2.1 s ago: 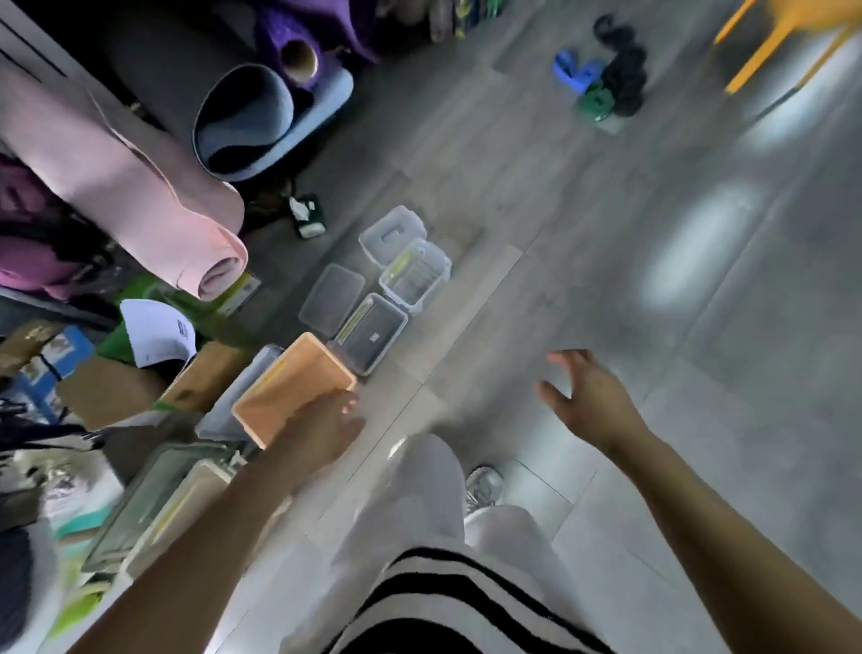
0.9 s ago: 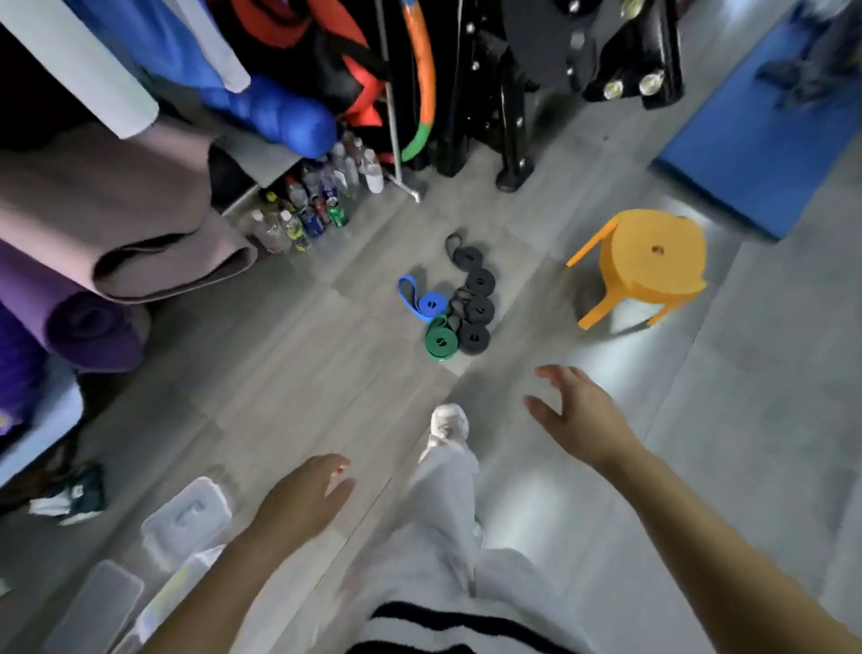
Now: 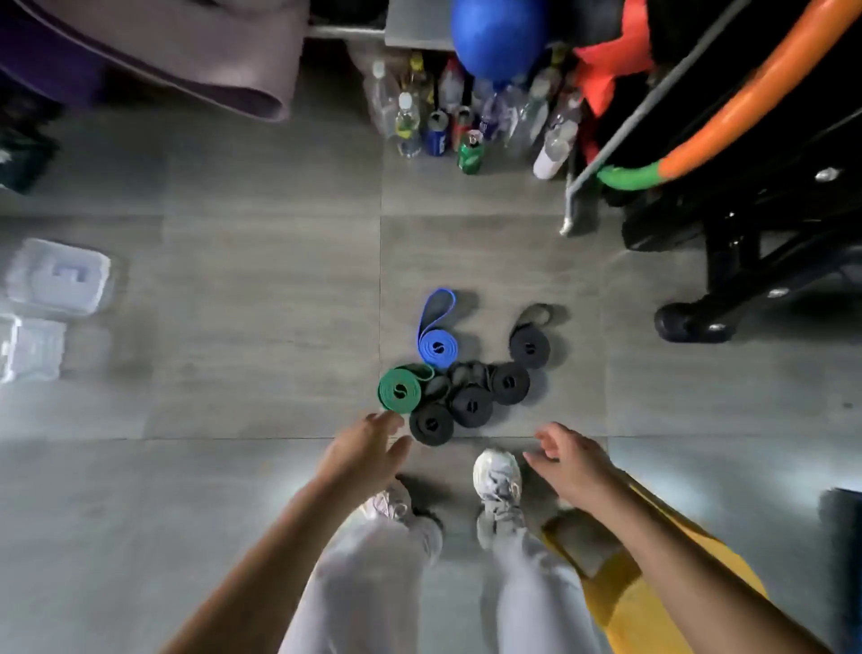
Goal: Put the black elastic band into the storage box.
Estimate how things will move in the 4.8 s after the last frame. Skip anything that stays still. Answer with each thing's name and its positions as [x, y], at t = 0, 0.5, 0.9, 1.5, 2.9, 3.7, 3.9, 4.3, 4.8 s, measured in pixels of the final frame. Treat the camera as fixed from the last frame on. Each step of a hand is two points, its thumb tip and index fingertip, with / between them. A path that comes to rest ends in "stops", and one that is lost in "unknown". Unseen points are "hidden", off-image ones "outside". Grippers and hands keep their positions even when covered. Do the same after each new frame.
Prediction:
black coiled elastic band: [431, 425] [431, 425] [428, 424] [451, 434] [462, 420] [463, 418] [463, 419] [462, 421] [472, 422]
black coiled elastic band: [508, 383] [508, 383] [508, 383] [508, 383] [507, 384] [519, 406] [524, 401] [515, 379] [491, 400]
left hand: [408, 434]/[403, 422] [424, 435]/[412, 435] [430, 421]/[413, 426] [454, 433]/[436, 425] [456, 411]/[457, 416] [458, 408]/[456, 419] [460, 407]/[455, 419] [462, 406]/[456, 421] [474, 407]/[465, 418]
right hand: [522, 454]/[531, 436] [450, 403]/[450, 396] [429, 420]/[430, 399] [456, 432]/[465, 418] [508, 384]/[513, 358] [508, 407]/[514, 393] [519, 396]/[514, 389] [524, 360]/[514, 367] [490, 390]/[496, 389]

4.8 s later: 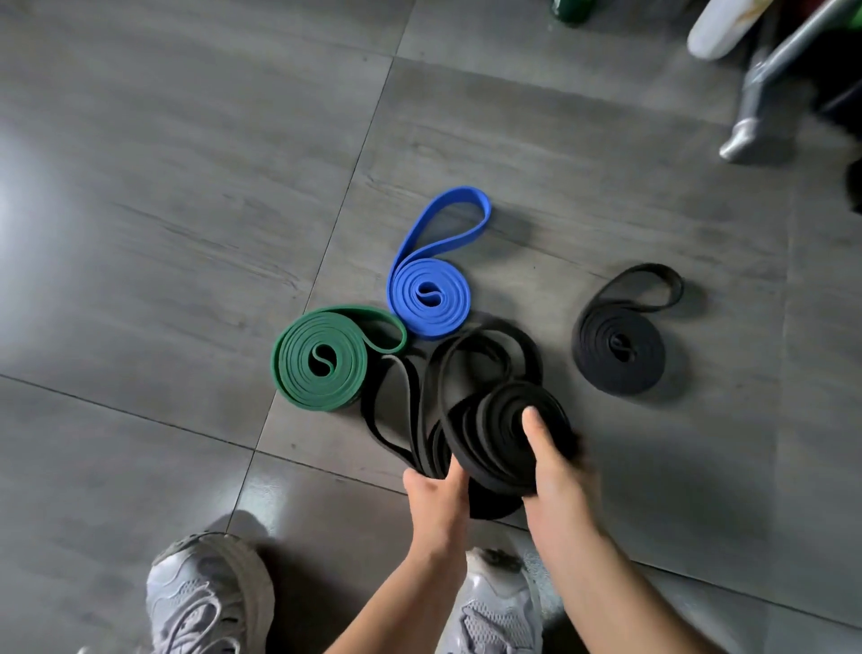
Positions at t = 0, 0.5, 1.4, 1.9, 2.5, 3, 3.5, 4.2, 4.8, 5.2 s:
black coiled elastic band: [461, 472] [455, 475] [455, 473] [462, 470] [484, 467] hidden hidden hidden hidden hidden
black coiled elastic band: [465, 461] [455, 459] [457, 465] [468, 465] [489, 463] hidden hidden hidden hidden hidden
black coiled elastic band: [519, 432] [513, 446] [476, 446] [476, 456] [498, 456] [485, 455] [481, 456] hidden hidden hidden
black coiled elastic band: [620, 348] [620, 348] [620, 348] [620, 348] [600, 377] [503, 433] [493, 433] [455, 501] [446, 496] [442, 487]
left hand: [475, 436]/[449, 460] [463, 434]/[470, 453] [418, 430]/[453, 442] [462, 457]/[459, 455] [483, 451]/[451, 452] [449, 420]/[468, 445] [482, 452]/[464, 457] [457, 489]/[435, 404] [449, 475]/[454, 409] [430, 456]/[428, 404]
right hand: [524, 406]/[534, 411] [513, 439]/[545, 427] [480, 439]/[511, 426] [589, 354]/[611, 354] [564, 381]/[598, 337] [447, 460]/[516, 379] [439, 509]/[504, 384] [414, 451]/[421, 398] [481, 471]/[483, 408] [512, 489]/[539, 465]

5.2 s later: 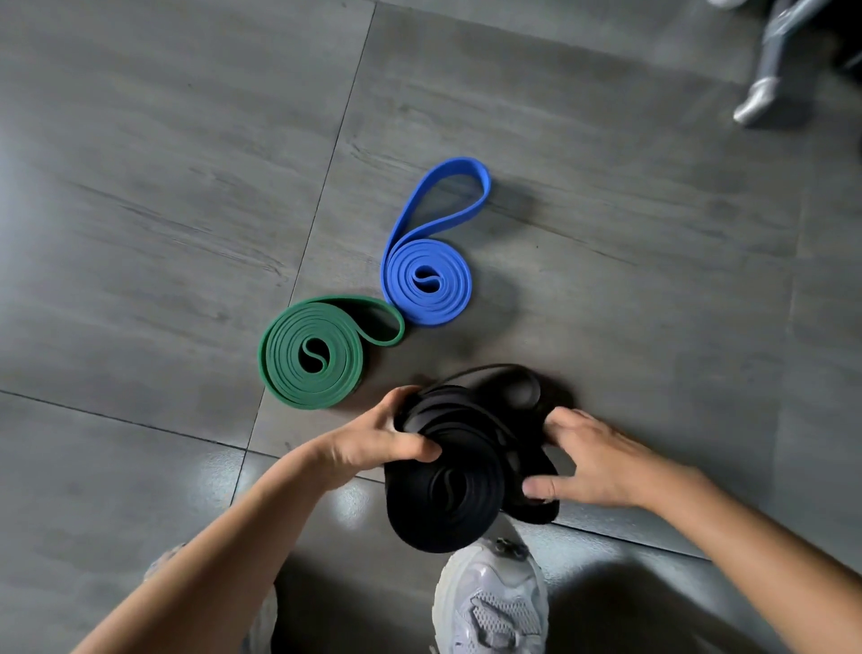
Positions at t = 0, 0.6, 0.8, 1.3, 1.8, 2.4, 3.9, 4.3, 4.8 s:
black coiled elastic band: [448, 485] [452, 489] [448, 484] [465, 428] hidden hidden hidden hidden hidden
left hand: [437, 460]/[429, 396] [456, 466]/[456, 390] [446, 454]/[451, 377] [460, 393]/[458, 340] unknown
right hand: [522, 487]/[544, 454] [467, 416]/[483, 384] [492, 445]/[494, 412] [485, 414]/[479, 365] unknown

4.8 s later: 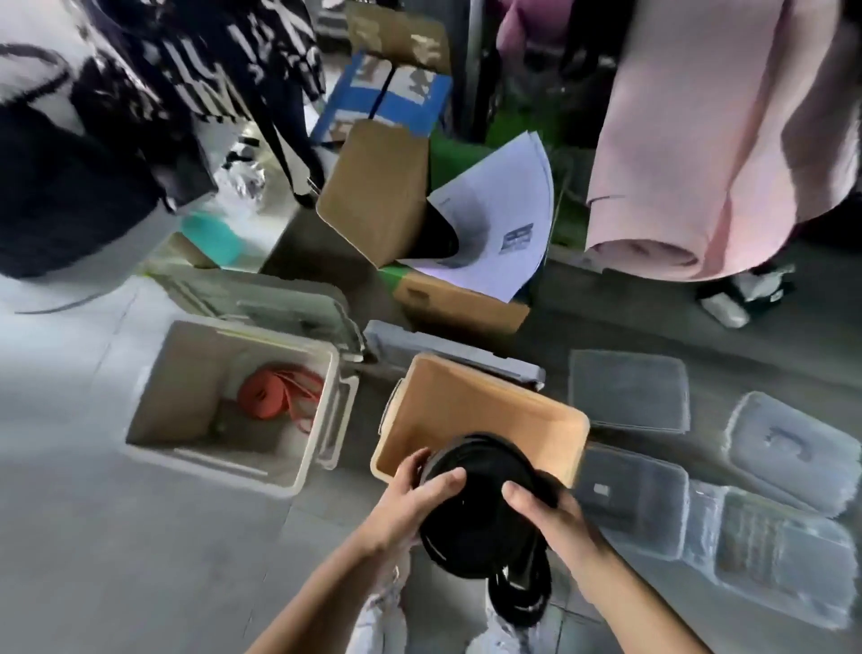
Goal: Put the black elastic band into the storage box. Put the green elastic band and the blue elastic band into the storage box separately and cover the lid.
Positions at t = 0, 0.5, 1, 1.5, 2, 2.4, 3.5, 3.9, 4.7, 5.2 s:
black coiled elastic band: [478, 510] [465, 436] [470, 444] stops
left hand: [466, 481]/[452, 451] [465, 420]/[461, 423] [457, 435]/[437, 418] outside unknown
right hand: [492, 487]/[493, 489] [473, 429]/[480, 431] [508, 459]/[532, 442] outside unknown

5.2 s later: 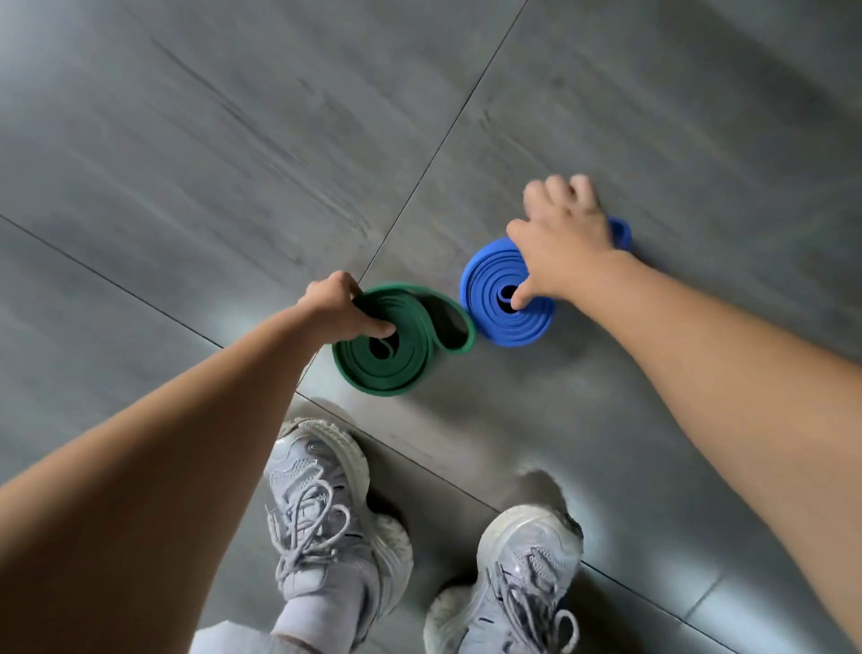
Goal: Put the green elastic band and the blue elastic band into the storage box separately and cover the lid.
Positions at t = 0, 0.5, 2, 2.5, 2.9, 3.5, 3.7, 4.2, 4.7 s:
green coiled elastic band: [382, 345] [385, 374] hidden hidden hidden outside outside outside outside
blue coiled elastic band: [508, 294] [516, 321] hidden hidden hidden outside outside outside outside
left hand: [394, 331]/[359, 298] [392, 362]/[367, 337] unknown
right hand: [511, 301]/[527, 235] [515, 336]/[537, 306] unknown

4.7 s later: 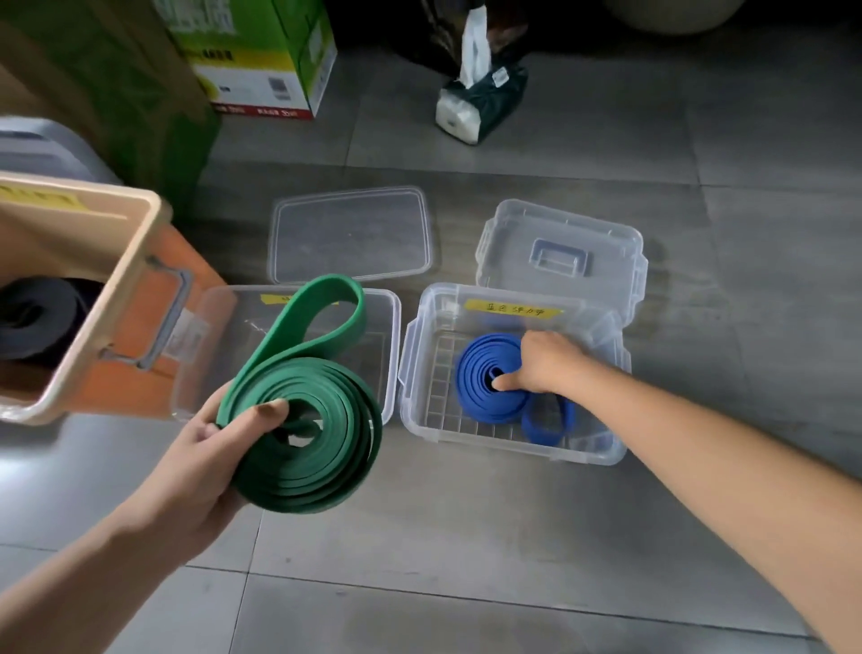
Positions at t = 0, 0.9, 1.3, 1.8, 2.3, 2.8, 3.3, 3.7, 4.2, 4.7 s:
green coiled elastic band: [306, 434] [226, 351] [277, 365] [306, 367] stops
clear plastic lid with handle: [560, 260] [560, 260] [560, 260] [560, 260] [559, 259] [553, 205] [578, 220] [513, 371] [530, 364] [530, 363]
left hand: [277, 413]/[293, 376] [262, 337]/[267, 327] [281, 362]/[273, 345] [362, 258]/[365, 247] [486, 279]/[496, 278] [454, 222]/[471, 185] [472, 198]/[460, 213] [420, 334]/[393, 367] [443, 328]/[415, 362] [447, 325]/[429, 350]
right hand: [488, 380]/[525, 363] [267, 353]/[292, 329] [301, 375]/[344, 331] [405, 240]/[407, 251] [600, 337]/[602, 321] [624, 234]/[658, 206] [689, 227]/[705, 205] [583, 355]/[622, 386] [608, 344]/[602, 377] [608, 338]/[604, 374]

